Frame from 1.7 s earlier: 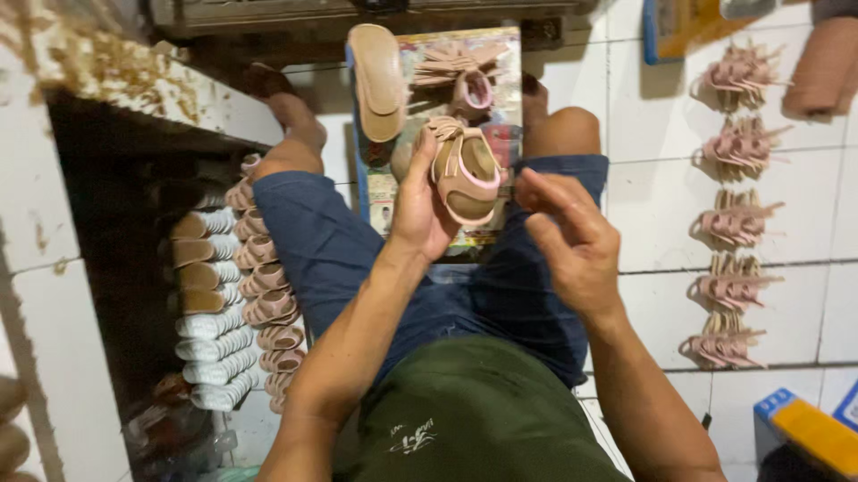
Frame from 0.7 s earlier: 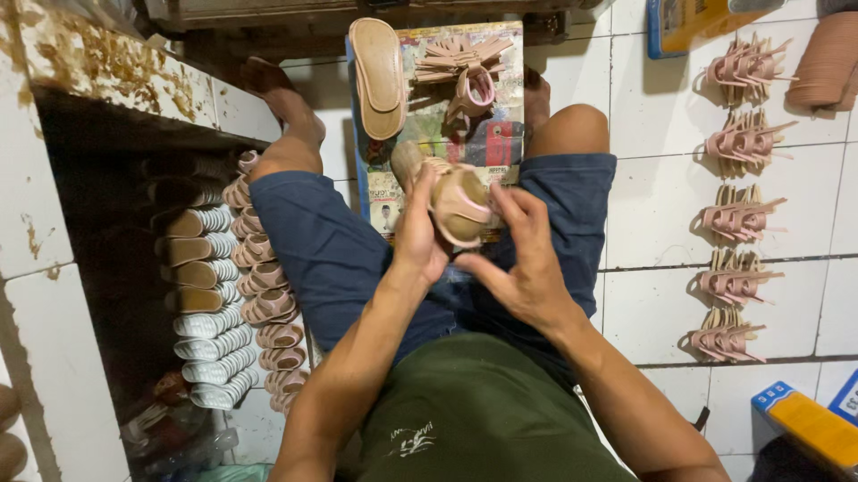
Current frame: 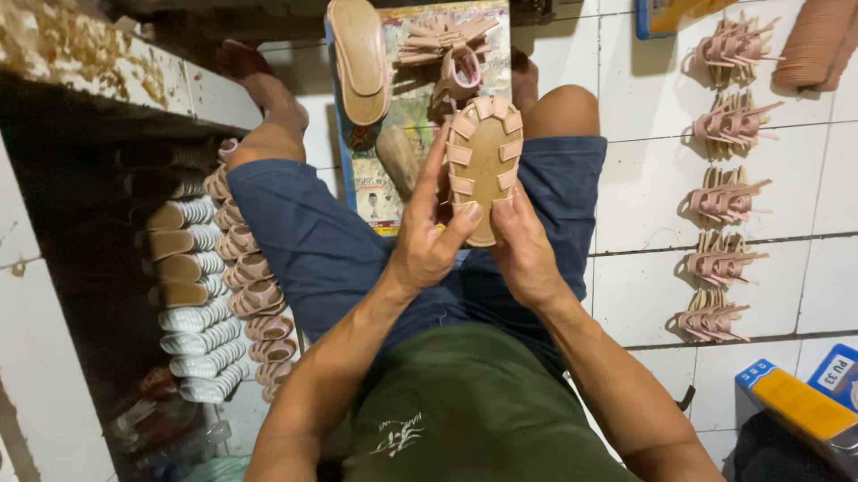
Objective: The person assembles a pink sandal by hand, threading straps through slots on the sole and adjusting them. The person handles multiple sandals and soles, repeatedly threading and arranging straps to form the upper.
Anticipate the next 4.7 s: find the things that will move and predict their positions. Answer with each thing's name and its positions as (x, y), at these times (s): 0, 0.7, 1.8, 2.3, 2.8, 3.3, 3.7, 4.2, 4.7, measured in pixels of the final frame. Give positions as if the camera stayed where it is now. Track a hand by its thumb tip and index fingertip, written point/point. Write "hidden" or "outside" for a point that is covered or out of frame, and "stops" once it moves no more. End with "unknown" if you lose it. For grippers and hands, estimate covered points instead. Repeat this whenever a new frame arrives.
assembled pink sandal: (483, 169) (448, 259) (422, 221) (435, 215) (453, 299) (274, 247) (262, 288) (243, 339) hidden
left hand: (476, 212)/(445, 131) (432, 244)/(443, 225) (374, 192)/(445, 180) (389, 196)/(448, 181) (426, 341)/(448, 255) (269, 253)/(246, 220) (235, 288)/(251, 268) (213, 310)/(201, 355) (187, 238)/(157, 249)
right hand: (503, 200)/(486, 160) (463, 247)/(458, 209) (457, 274)/(448, 254) (481, 247)/(458, 268) (476, 279)/(481, 290) (601, 151)/(626, 207) (612, 115)/(625, 147) (628, 118)/(671, 179) (377, 181)/(388, 104)

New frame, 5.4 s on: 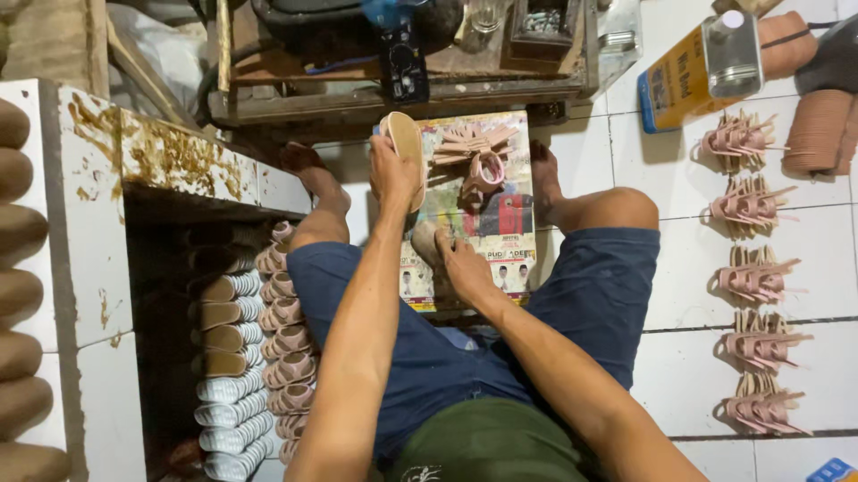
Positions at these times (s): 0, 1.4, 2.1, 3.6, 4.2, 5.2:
wooden shoe last: (429, 242) (480, 239) (477, 244) hidden hidden (494, 246)
tan insole with pink rim: (404, 150) (455, 190) (455, 199) hidden hidden (476, 197)
pink strappy sandal upper: (477, 153) (477, 153) (477, 153) (472, 180) (592, 61) (540, 248)
pink strappy sandal upper: hidden hidden hidden (459, 167) (465, 175) (436, 203)
left hand: (409, 120)/(385, 112) (495, 299)/(441, 194) (495, 301)/(442, 205) (500, 266)/(525, 197) (509, 255)/(504, 174) (519, 327)/(457, 203)
right hand: (441, 245)/(420, 198) (491, 285)/(515, 244) (489, 290)/(509, 249) (455, 171)/(463, 175) (644, 19)/(631, 39) (507, 295)/(532, 259)

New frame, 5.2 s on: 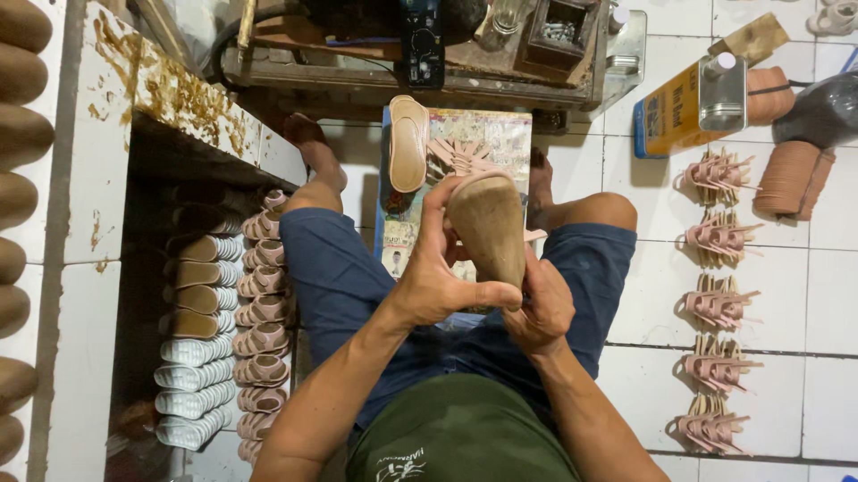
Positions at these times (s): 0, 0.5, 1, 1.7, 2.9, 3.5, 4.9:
wooden shoe last: (489, 230) (491, 236) (496, 341) (496, 341) (489, 223) (454, 241) (461, 259)
tan insole with pink rim: (480, 179) (483, 185) (510, 279) (507, 278) (478, 164) hidden hidden
pink strappy sandal upper: (531, 241) (533, 255) (541, 360) (544, 351) (535, 242) (469, 203) (459, 206)
left hand: (508, 302)/(463, 179) (509, 307)/(475, 188) (462, 393)/(506, 270) (470, 407)/(500, 271) (507, 299)/(460, 167) (455, 235)/(420, 172) (483, 272)/(469, 214)
right hand: (496, 278)/(525, 245) (499, 280)/(523, 248) (550, 312)/(483, 276) (550, 314)/(467, 277) (496, 265)/(531, 232) (517, 277)/(523, 274) (459, 282)/(494, 252)

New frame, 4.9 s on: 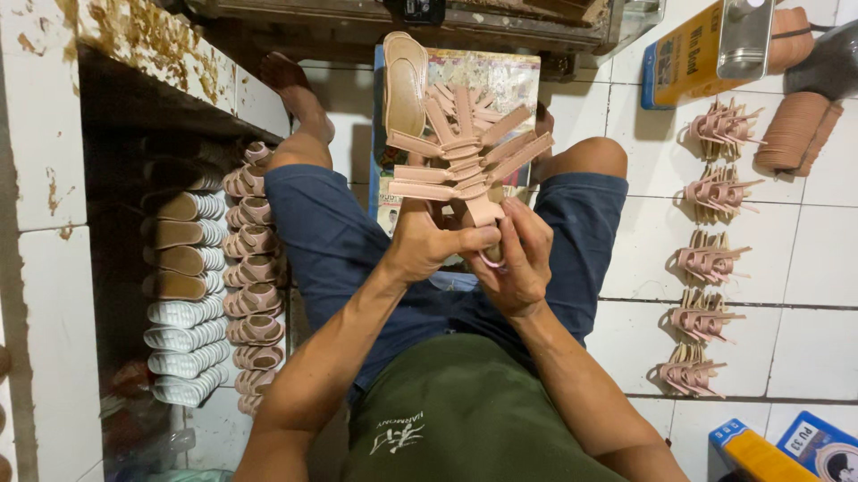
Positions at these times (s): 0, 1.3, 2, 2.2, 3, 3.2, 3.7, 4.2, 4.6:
wooden shoe last: (466, 221) (461, 363) (454, 379) (455, 383) (465, 370) stops
pink strappy sandal upper: (466, 163) (482, 329) (472, 345) (474, 348) (475, 350) stops
left hand: (491, 234)/(475, 171) (481, 409)/(483, 319) (474, 416)/(456, 315) (466, 420)/(458, 316) (456, 369)/(458, 318) (459, 380)/(455, 324) (462, 383)/(453, 322) (464, 386)/(457, 326) (463, 382)/(454, 329)
right hand: (463, 245)/(503, 213) (485, 346)/(500, 276) (468, 361)/(461, 320) (471, 368)/(464, 326) (473, 367)/(466, 327) (473, 368)/(466, 328) (478, 374)/(465, 323) (484, 379)/(467, 325) (490, 365)/(468, 315)

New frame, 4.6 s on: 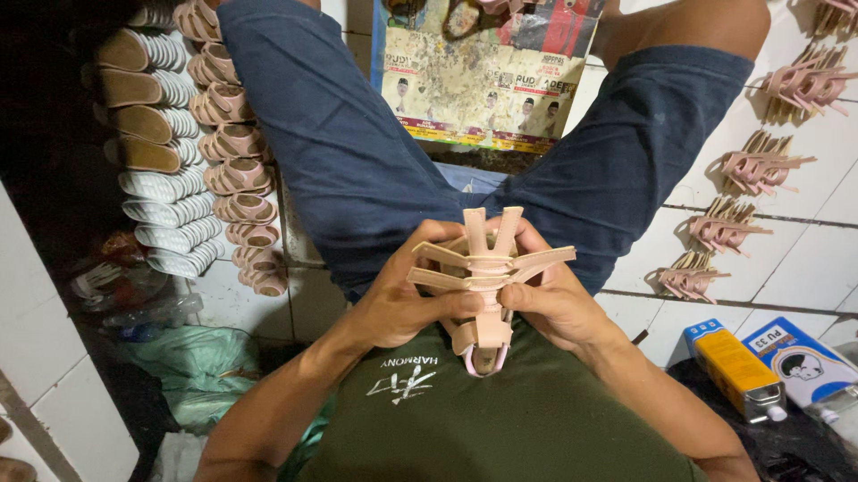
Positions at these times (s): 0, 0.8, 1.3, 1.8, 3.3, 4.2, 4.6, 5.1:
left hand: (476, 305)/(470, 243) (477, 297)/(475, 236) (479, 294)/(478, 230) (473, 323)/(470, 244) (466, 319)/(465, 242) (486, 310)/(483, 238) (482, 325)/(479, 241) (478, 307)/(476, 238)
right hand: (510, 296)/(488, 229) (538, 279)/(526, 253) (499, 293)/(488, 227) (523, 293)/(533, 276) (515, 288)/(504, 273) (501, 317)/(488, 243) (498, 311)/(487, 245) (499, 308)/(487, 241)

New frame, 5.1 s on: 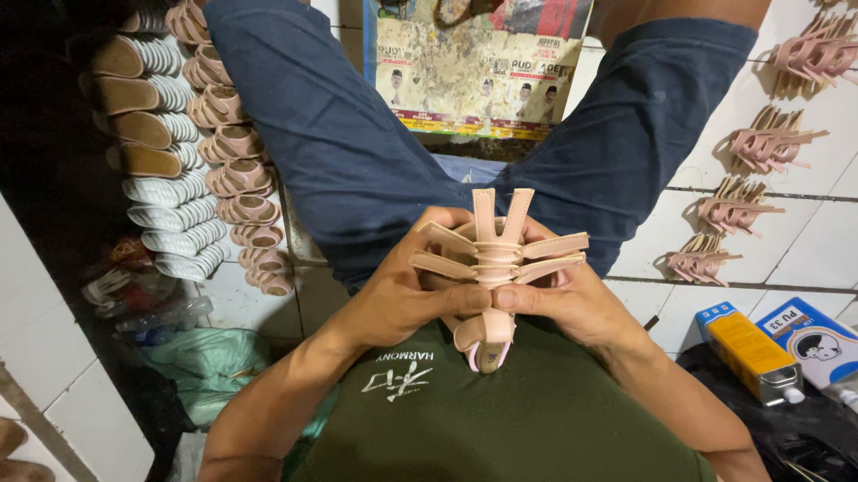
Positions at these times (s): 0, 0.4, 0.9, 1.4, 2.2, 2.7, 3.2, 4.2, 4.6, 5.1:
wooden shoe last: (491, 292) (491, 290) (492, 293) (475, 298) (478, 296) (493, 298) (469, 301) (430, 308) (411, 311) (475, 301)
tan insole with pink rim: hidden hidden hidden hidden hidden hidden hidden (424, 249) (405, 254) hidden
pink strappy sandal upper: (497, 268) (497, 269) (496, 271) (465, 279) (478, 276) (500, 274) (461, 282) (401, 297) (386, 304) (475, 275)
left hand: (480, 297)/(476, 228) (479, 296)/(478, 226) (485, 313)/(475, 233) (453, 311)/(444, 243) (468, 307)/(460, 241) (481, 303)/(477, 234) (449, 309)/(442, 242) (390, 317)/(380, 241) (389, 329)/(390, 270) (458, 311)/(452, 231)
right hand: (501, 298)/(488, 230) (499, 297)/(486, 230) (502, 299)/(484, 232) (495, 293)/(488, 248) (517, 328)/(535, 240) (510, 297)/(498, 241) (496, 291)/(501, 263) (478, 283)/(467, 290) (458, 299)/(448, 280) (517, 303)/(495, 186)

